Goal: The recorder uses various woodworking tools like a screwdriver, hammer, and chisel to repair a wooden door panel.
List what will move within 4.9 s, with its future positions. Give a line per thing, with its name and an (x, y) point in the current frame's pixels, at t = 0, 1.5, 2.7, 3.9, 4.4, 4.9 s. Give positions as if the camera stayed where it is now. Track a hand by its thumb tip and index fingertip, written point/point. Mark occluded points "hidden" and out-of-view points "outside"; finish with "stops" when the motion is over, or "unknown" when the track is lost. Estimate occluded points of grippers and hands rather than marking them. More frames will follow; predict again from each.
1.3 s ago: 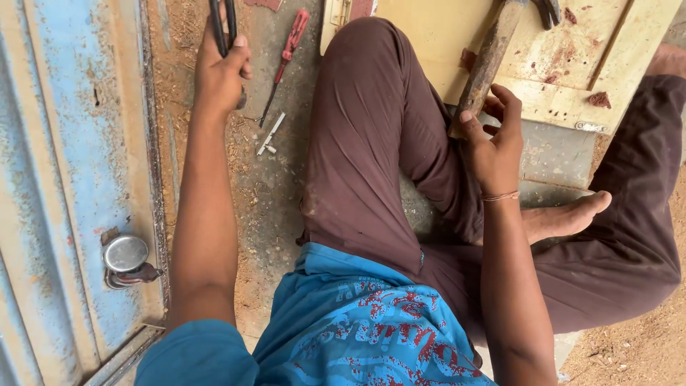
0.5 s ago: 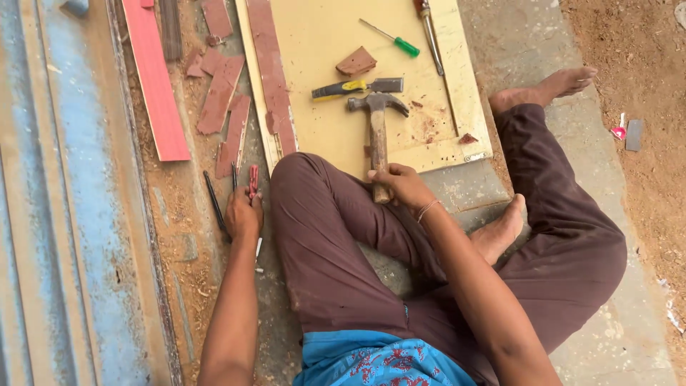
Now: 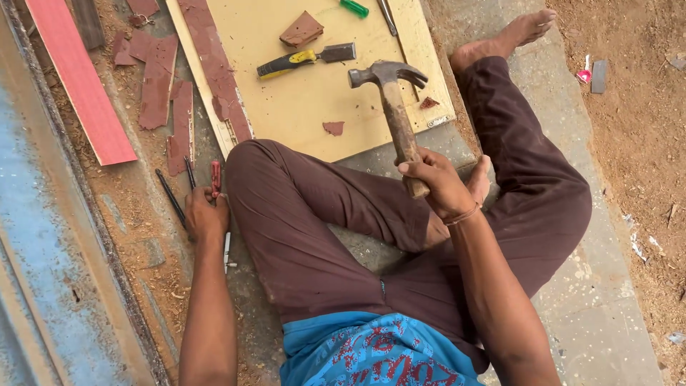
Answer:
wooden-handled claw hammer: (398, 120) (319, 139) stops
red-handled screwdriver: (215, 188) (215, 188) (228, 213) (488, 169) (510, 171) (514, 161)
yellow and black chisel: (305, 59) (268, 31) (243, 84) (243, 84) hidden hidden
left hand: (221, 197)/(211, 192) (301, 56)/(290, 47) (239, 220)/(228, 215) (464, 155)/(472, 156) (457, 144)/(471, 153) (455, 139)/(468, 147)

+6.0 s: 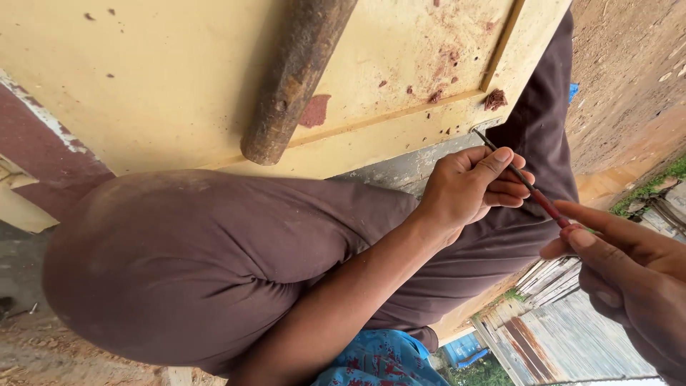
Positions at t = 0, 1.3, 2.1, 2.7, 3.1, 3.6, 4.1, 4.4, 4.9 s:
red-handled screwdriver: (544, 202) (545, 184) (548, 199) (551, 199) (546, 199) (533, 196) (533, 211) (531, 203) (537, 193)
left hand: (502, 151)/(520, 165) (510, 153)/(524, 169) (517, 162)/(519, 184) (519, 162)/(524, 182) (516, 154)/(521, 176) (504, 153)/(511, 172) (509, 166)/(505, 181) (502, 165)/(504, 178) (501, 161)/(510, 174)
right hand: (575, 235)/(567, 205) (573, 224)/(574, 192) (572, 238)/(573, 206) (571, 238)/(577, 205) (567, 234)/(557, 198) (550, 233)/(540, 202) (553, 249)/(550, 225) (551, 241)/(551, 217) (563, 230)/(564, 205)

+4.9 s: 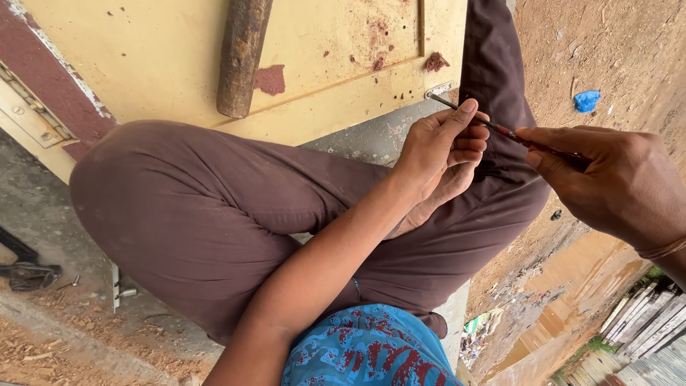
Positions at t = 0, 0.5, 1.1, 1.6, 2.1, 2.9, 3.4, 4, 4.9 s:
right hand: (534, 160)/(533, 138) (533, 158)/(531, 136) (530, 157)/(526, 132) (540, 153)/(529, 134) (542, 149)/(541, 135) (553, 152)/(548, 136) (549, 177)/(517, 145) (545, 151)/(526, 130) (556, 147)/(536, 140)

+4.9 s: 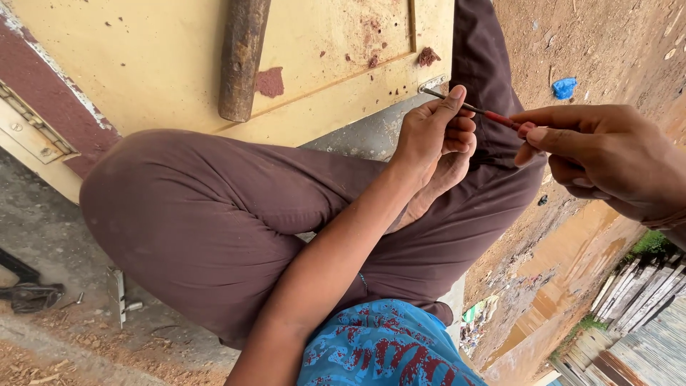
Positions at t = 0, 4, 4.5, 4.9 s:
left hand: (456, 93)/(467, 117) (311, 74)/(297, 49) (324, 72)/(303, 49) (320, 69)/(297, 45)

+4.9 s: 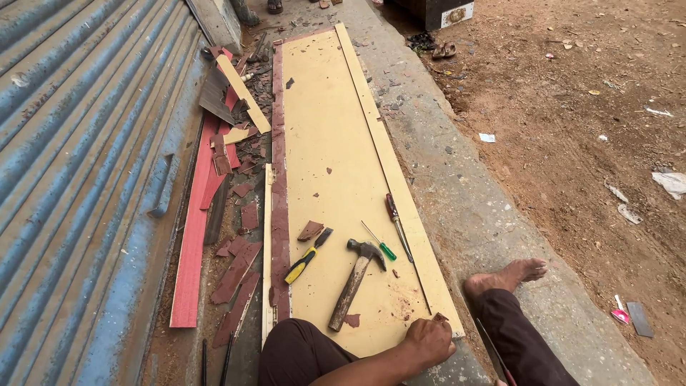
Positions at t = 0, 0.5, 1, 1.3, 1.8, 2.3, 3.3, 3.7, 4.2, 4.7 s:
red-handled screwdriver: hidden (426, 305) (477, 343) (479, 344) (479, 345) (479, 342) (481, 344) (487, 355) (483, 336) (488, 347)
left hand: (452, 346)/(438, 335) (446, 336)/(434, 325) (445, 348)/(434, 336) (451, 344)/(438, 334) (453, 343)/(452, 327) (454, 337)/(464, 333) (455, 342)/(456, 330) (459, 353)/(454, 337) (448, 336)/(442, 325) (419, 334)/(417, 324)

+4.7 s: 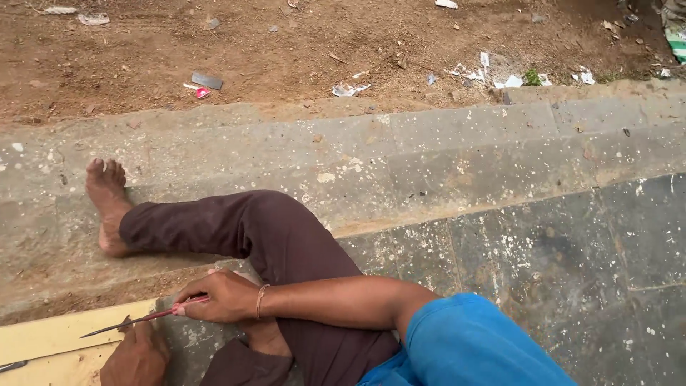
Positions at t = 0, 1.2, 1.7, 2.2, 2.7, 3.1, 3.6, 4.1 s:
black metal pincers: outside outside outside outside outside outside (109, 302) (100, 318)
red-handled screwdriver: (155, 315) (177, 296) outside stops
left hand: (157, 330)/(146, 329) (188, 285)/(206, 275) outside outside outside outside/(176, 383) (126, 335)/(131, 328) (140, 323)/(140, 322)
right hand: (182, 312)/(179, 301) (207, 285)/(212, 274) (163, 371)/(150, 354) (193, 355)/(183, 346) outside outside/(108, 378) (116, 282)/(106, 250) (105, 287)/(98, 283)

